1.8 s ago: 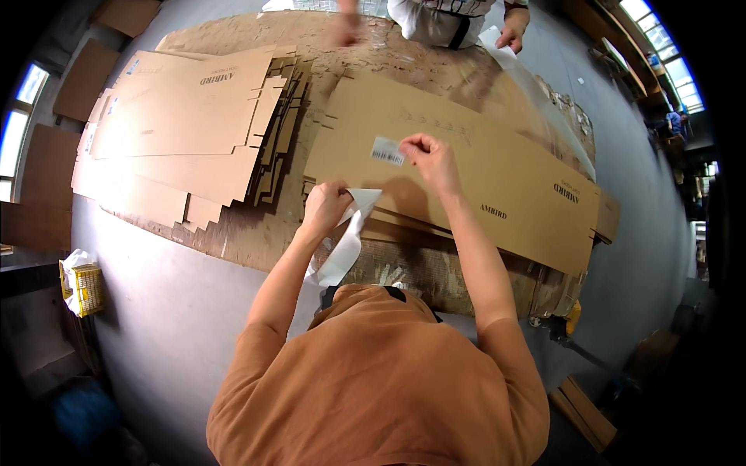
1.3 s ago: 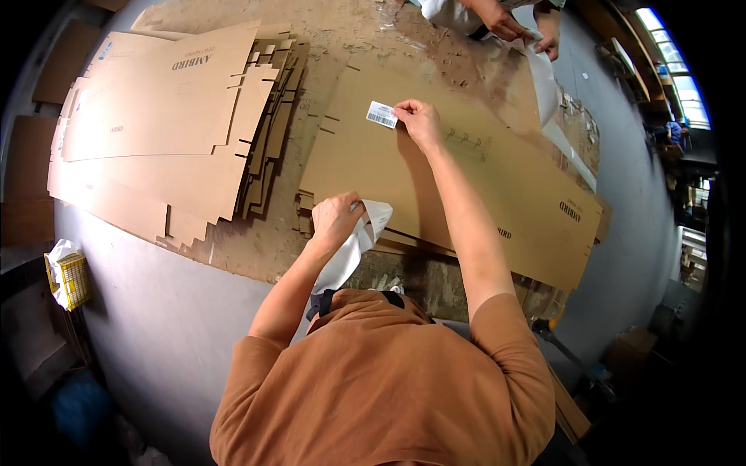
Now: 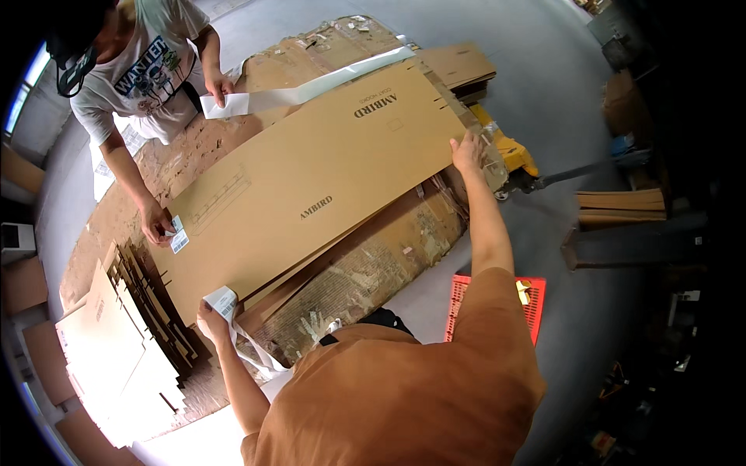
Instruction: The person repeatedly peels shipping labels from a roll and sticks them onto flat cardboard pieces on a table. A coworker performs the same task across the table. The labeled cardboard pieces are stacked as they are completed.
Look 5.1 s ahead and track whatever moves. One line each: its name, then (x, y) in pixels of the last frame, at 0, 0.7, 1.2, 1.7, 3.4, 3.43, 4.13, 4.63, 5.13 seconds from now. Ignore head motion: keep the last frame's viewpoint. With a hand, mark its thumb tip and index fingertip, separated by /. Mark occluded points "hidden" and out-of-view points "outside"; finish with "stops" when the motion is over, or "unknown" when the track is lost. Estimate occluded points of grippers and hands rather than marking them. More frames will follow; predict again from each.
white barcode label backing strip: (241, 332) (260, 322) (213, 354) (203, 450) (237, 308) (236, 307) (238, 308) (223, 346) (249, 345)
flat AMBIRD cardboard sheet: (321, 181) (289, 191) (222, 253) (119, 348) (100, 363) (100, 363) (100, 363) (100, 363) hidden
flat AMBIRD cardboard sheet: hidden hidden (258, 208) (258, 208) (258, 208) (258, 208) (258, 208) (246, 209) (103, 351)
white barcode label: (179, 242) (178, 240) (120, 272) (86, 394) hidden hidden hidden hidden hidden
white barcode label: hidden hidden hidden hidden (190, 230) (190, 230) (178, 234) (115, 283) hidden
left hand: (217, 299)/(214, 297) (236, 306)/(241, 299) (163, 338)/(169, 330) (188, 460)/(176, 455) (208, 288)/(206, 284) (208, 288)/(206, 284) (207, 286)/(205, 285) (197, 332)/(194, 324) (221, 316)/(217, 302)
right hand: (453, 142)/(468, 133) (496, 101)/(495, 107) (464, 162)/(457, 159) (175, 315)/(169, 303) (190, 220)/(194, 219) (190, 220)/(194, 219) (192, 249)/(180, 236) (422, 138)/(442, 127) (269, 268)/(251, 241)

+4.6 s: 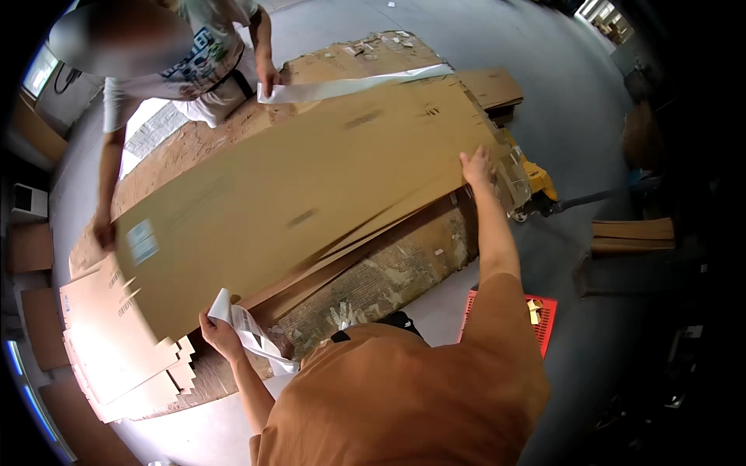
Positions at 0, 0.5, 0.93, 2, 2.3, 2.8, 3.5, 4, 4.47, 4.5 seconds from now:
white barcode label backing strip: (247, 330) (286, 324) (268, 330) (274, 303) (274, 290) (280, 280) (310, 308) (318, 295) (302, 290) (302, 293)
flat AMBIRD cardboard sheet: (291, 198) (113, 321) stops
flat AMBIRD cardboard sheet: hidden (316, 193) (316, 193) (316, 193) (316, 193) (316, 193) (348, 185) (337, 183) (333, 201) (332, 201)
white barcode label: hidden hidden (262, 317) (224, 212) (225, 212) (222, 213) (220, 221) (219, 220) (212, 217) (209, 218)
left hand: (222, 312)/(220, 304) (261, 293)/(261, 276) (244, 308)/(235, 298) (239, 272)/(238, 265) (237, 254)/(235, 240) (239, 246)/(227, 217) (283, 281)/(285, 260) (291, 276)/(293, 266) (278, 266)/(292, 262) (274, 269)/(287, 265)
right hand: (458, 153)/(476, 145) (315, 252)/(300, 224) (261, 298)/(240, 280) (229, 204)/(230, 204) (229, 204)/(230, 204) (244, 195)/(252, 179) (487, 150)/(501, 146) (504, 127)/(511, 130) (544, 133)/(541, 139) (542, 140)/(538, 143)

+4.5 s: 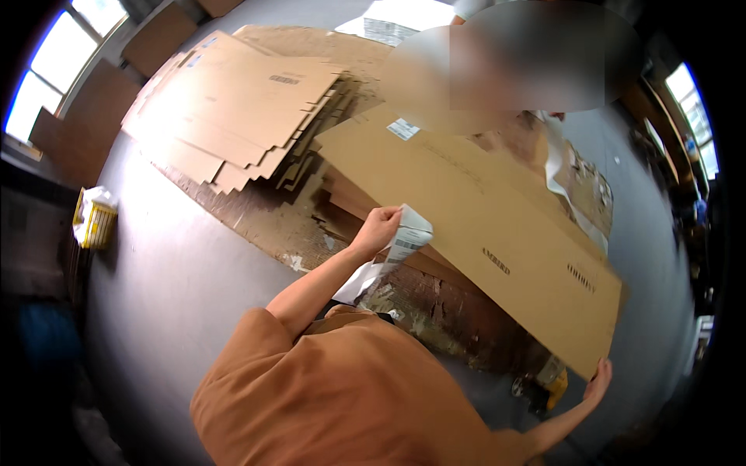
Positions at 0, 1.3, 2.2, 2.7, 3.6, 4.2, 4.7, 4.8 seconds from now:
white barcode label backing strip: (394, 247) (232, 183) (345, 200) (357, 198) (342, 197) (345, 198) (360, 206) (361, 206)
flat AMBIRD cardboard sheet: (478, 227) (225, 101) stops
white barcode label: hidden (235, 155) (358, 183) (370, 182) (369, 179) (396, 147) stops
left hand: (402, 212)/(410, 221) (224, 142)/(229, 131) (364, 177)/(356, 172) (372, 175)/(366, 171) (366, 172)/(374, 168) (364, 161)/(369, 158) (373, 160)/(379, 159) (375, 163)/(382, 160)
right hand: (604, 357)/(599, 357) (252, 149)/(254, 122) (372, 181)/(375, 169) (382, 179)/(384, 169) (378, 172)/(377, 162) (408, 144)/(409, 139) (403, 134)/(404, 124) (402, 135)/(404, 125)

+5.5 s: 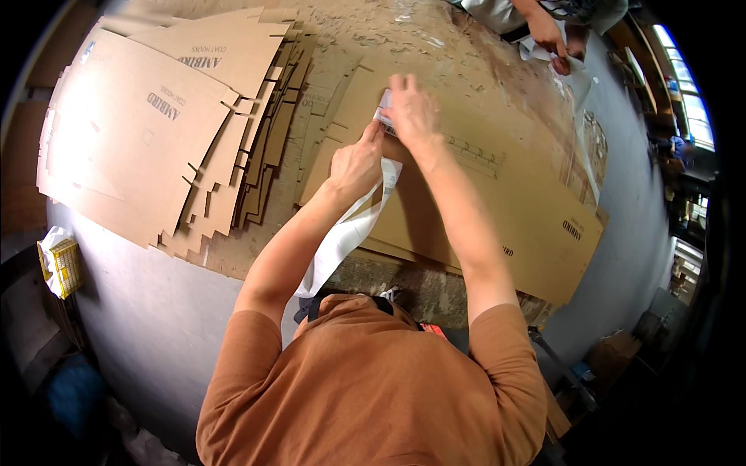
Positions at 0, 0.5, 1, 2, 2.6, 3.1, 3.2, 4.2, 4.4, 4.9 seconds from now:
white barcode label backing strip: (352, 227) (354, 224) (355, 269) (279, 327) (231, 367) (268, 396) (293, 382) (340, 251) (348, 246) (351, 244)
flat AMBIRD cardboard sheet: (455, 192) (491, 211) (508, 217) (341, 160) (140, 120) (143, 115) stops
white barcode label: (384, 119) (383, 123) (403, 140) hidden hidden hidden hidden hidden hidden hidden
white barcode label: hidden hidden hidden hidden hidden (266, 381) (288, 366) (394, 198) (408, 147) (386, 125)
left hand: (367, 156)/(377, 129) (369, 166)/(393, 132) (374, 214)/(394, 193) (193, 272)/(207, 239) (138, 356)/(143, 337) (181, 350)/(170, 323) (253, 359)/(253, 352) (345, 206)/(346, 197) (346, 198)/(348, 188) (356, 199)/(355, 192)
right hand: (392, 108)/(406, 90) (532, 260)/(549, 259) (558, 283)/(565, 288) (535, 280)/(541, 263) (245, 187)/(255, 165) (272, 384)/(249, 359) (303, 369)/(290, 346) (417, 192)/(415, 190) (425, 146)/(423, 149) (403, 123)/(402, 125)

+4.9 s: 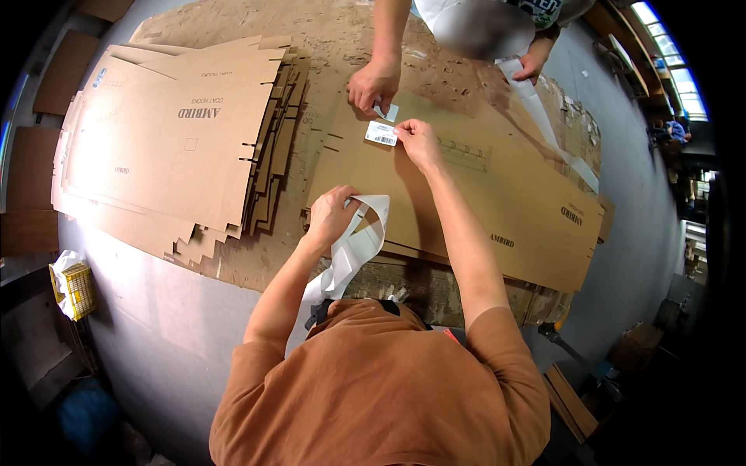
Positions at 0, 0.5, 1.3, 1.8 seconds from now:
flat AMBIRD cardboard sheet: (460, 192) (460, 192) (460, 192) (496, 213)
left hand: (358, 202)/(356, 196) (359, 202)/(357, 197) (356, 200)/(355, 193) (366, 215)/(368, 207)
right hand: (397, 130)/(396, 133) (397, 128)/(396, 130) (415, 129)/(432, 124) (566, 269)/(574, 277)

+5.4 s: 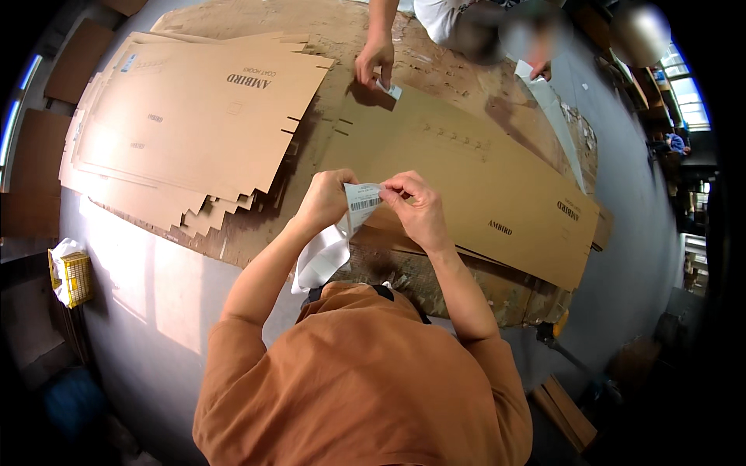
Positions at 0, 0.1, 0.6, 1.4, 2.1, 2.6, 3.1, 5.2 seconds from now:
white barcode label: (365, 198) (375, 182) (401, 149) (395, 144) (381, 120) (383, 122) (383, 121) hidden
right hand: (386, 193)/(385, 186) (394, 179)/(393, 177) (415, 149)/(414, 152) (408, 143)/(408, 145) (395, 119)/(394, 121) (395, 120)/(395, 122) (399, 117)/(419, 117) (453, 262)/(455, 255)

